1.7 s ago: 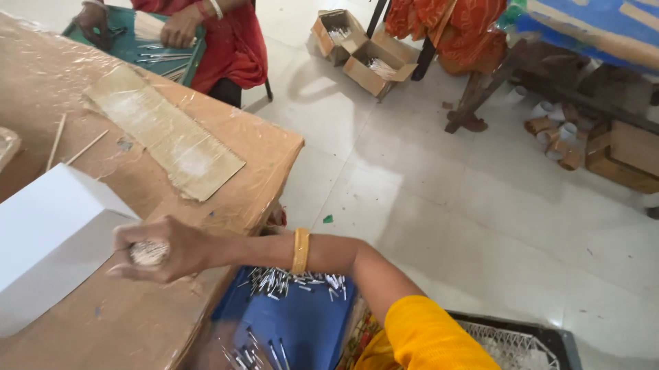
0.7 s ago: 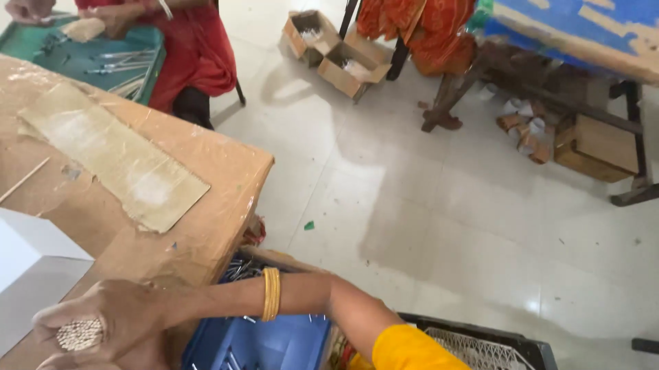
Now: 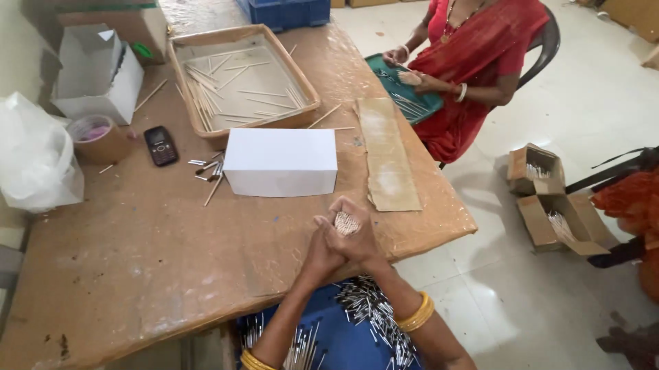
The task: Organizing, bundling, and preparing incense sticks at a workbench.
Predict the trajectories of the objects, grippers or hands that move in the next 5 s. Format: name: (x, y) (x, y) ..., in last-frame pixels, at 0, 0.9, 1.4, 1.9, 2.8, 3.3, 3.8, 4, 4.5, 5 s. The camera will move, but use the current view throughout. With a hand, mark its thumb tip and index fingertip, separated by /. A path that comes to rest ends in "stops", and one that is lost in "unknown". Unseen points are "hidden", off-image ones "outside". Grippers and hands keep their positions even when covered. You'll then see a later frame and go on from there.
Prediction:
bundle of wooden sticks: (346, 223) (356, 199) (360, 205) (356, 204) (343, 204) (362, 203) (361, 205) (371, 180) (323, 173) (321, 180)
white cardboard box: (281, 161) (281, 161) (281, 161) (300, 171) (274, 159) (256, 178) (238, 197) (199, 134) (177, 149) (182, 152)
left hand: (352, 238)/(337, 201) (471, 239)/(522, 175) unknown
right hand: (317, 218)/(332, 215) (338, 202)/(346, 200) (340, 207)/(349, 209) (334, 207)/(344, 196) (322, 201)/(333, 193) (338, 195)/(350, 200) (343, 198)/(350, 194) (361, 160)/(371, 162) (302, 164)/(319, 163) (299, 175)/(317, 173)

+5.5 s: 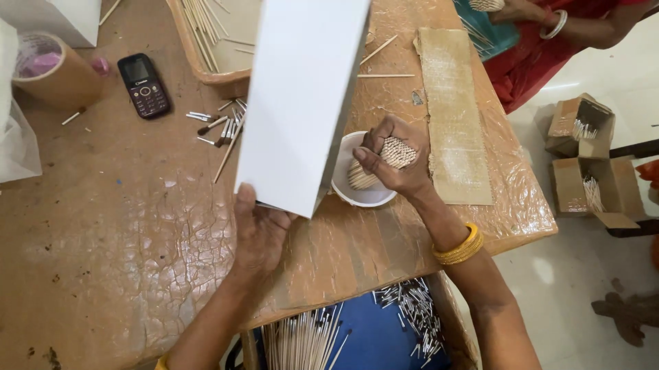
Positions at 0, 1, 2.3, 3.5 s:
bundle of wooden sticks: (385, 159) (501, 115) (470, 102) (451, 100)
white cardboard box: (304, 103) (325, 122) (329, 130) (329, 130)
left hand: (237, 191)/(274, 178) (279, 184)/(253, 150) (437, 234)/(437, 187) (431, 231)/(432, 186)
right hand: (357, 149)/(378, 152) (547, 63)/(547, 85) (457, 94)/(465, 94) (440, 95)/(457, 89)

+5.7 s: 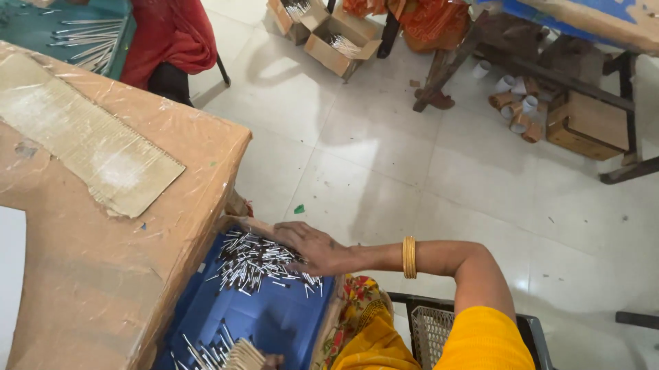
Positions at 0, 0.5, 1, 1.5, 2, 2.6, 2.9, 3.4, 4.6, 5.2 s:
right hand: (286, 271)/(273, 240) (301, 252)/(283, 245) (254, 268)/(228, 257) (210, 285)/(195, 280) (216, 321)/(218, 324) (221, 311)/(216, 309) (217, 293)/(216, 292) (224, 319)/(224, 323) (216, 322)/(216, 322) (235, 331)/(240, 329)

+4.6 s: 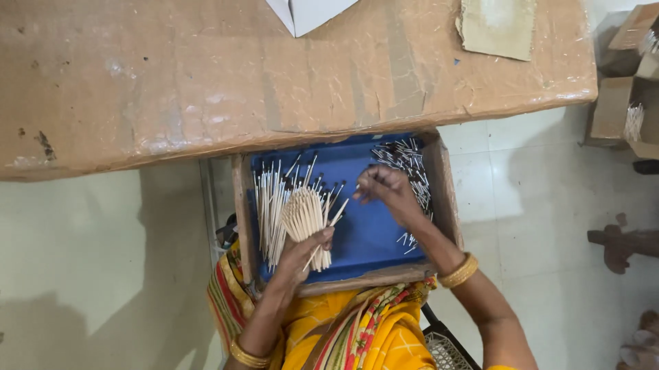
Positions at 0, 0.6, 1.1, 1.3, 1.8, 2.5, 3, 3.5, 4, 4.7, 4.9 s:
bundle of wooden sticks: (307, 224) (318, 228) (320, 226) (322, 224) (310, 236) (301, 224) (318, 222) (308, 238) (313, 223) (310, 235) (307, 228)
left hand: (330, 233)/(324, 222) (339, 238)/(340, 233) (340, 235)/(341, 230) (345, 235)/(343, 229) (323, 247)/(317, 234) (323, 233)/(315, 221) (338, 230)/(339, 224) (320, 247)/(315, 234) (336, 232)/(332, 222) (324, 246)/(315, 232) (325, 242)/(316, 231)
right hand: (366, 181)/(363, 180) (369, 202)/(371, 204) (379, 196)/(375, 200) (371, 203)/(370, 205) (374, 166)/(378, 150) (385, 151)/(387, 144) (371, 191)/(370, 193) (373, 165)/(378, 150) (368, 181)/(366, 182) (387, 164)/(387, 153) (389, 160)/(387, 149)

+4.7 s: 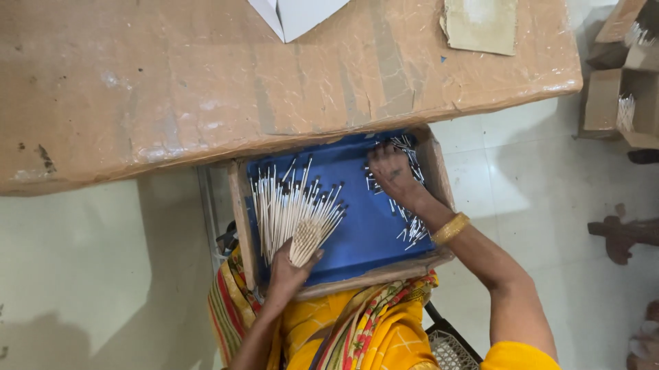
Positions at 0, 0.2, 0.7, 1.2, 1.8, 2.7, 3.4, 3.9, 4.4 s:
bundle of wooden sticks: (306, 243) (302, 236) (311, 228) (325, 237) (306, 235) (317, 229) (331, 243) (293, 235) (303, 241)
left hand: (320, 253)/(311, 240) (321, 248)/(311, 238) (332, 232)/(328, 228) (327, 243)/(324, 229) (323, 245)/(315, 232) (335, 239)/(335, 232) (327, 249)/(325, 233) (312, 246)/(305, 236) (321, 247)/(326, 246)
right hand: (377, 168)/(377, 158) (379, 164)/(377, 154) (365, 188)/(362, 191) (359, 194)/(353, 192) (376, 166)/(383, 157) (365, 193)/(363, 195) (353, 205)/(351, 208) (372, 157)/(377, 140) (354, 202)/(351, 203)

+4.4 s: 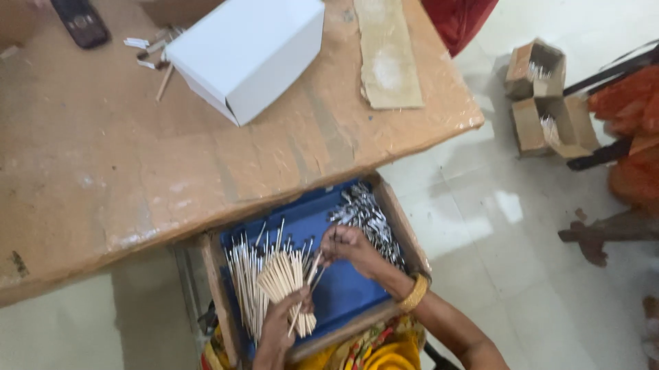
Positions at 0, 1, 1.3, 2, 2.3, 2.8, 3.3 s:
bundle of wooden sticks: (285, 288) (263, 287) (278, 275) (293, 283) (275, 290) (275, 290) (289, 285)
left hand: (303, 290)/(308, 289) (285, 290)/(270, 280) (298, 277)/(297, 269) (295, 289)/(289, 273) (293, 302)/(287, 295) (296, 294)/(289, 283) (308, 285)/(311, 281)
right hand: (327, 241)/(324, 243) (338, 195)/(337, 192) (325, 215)/(324, 215) (331, 218)/(327, 218) (347, 197)/(342, 186) (341, 201)/(342, 196) (333, 235)/(331, 239)

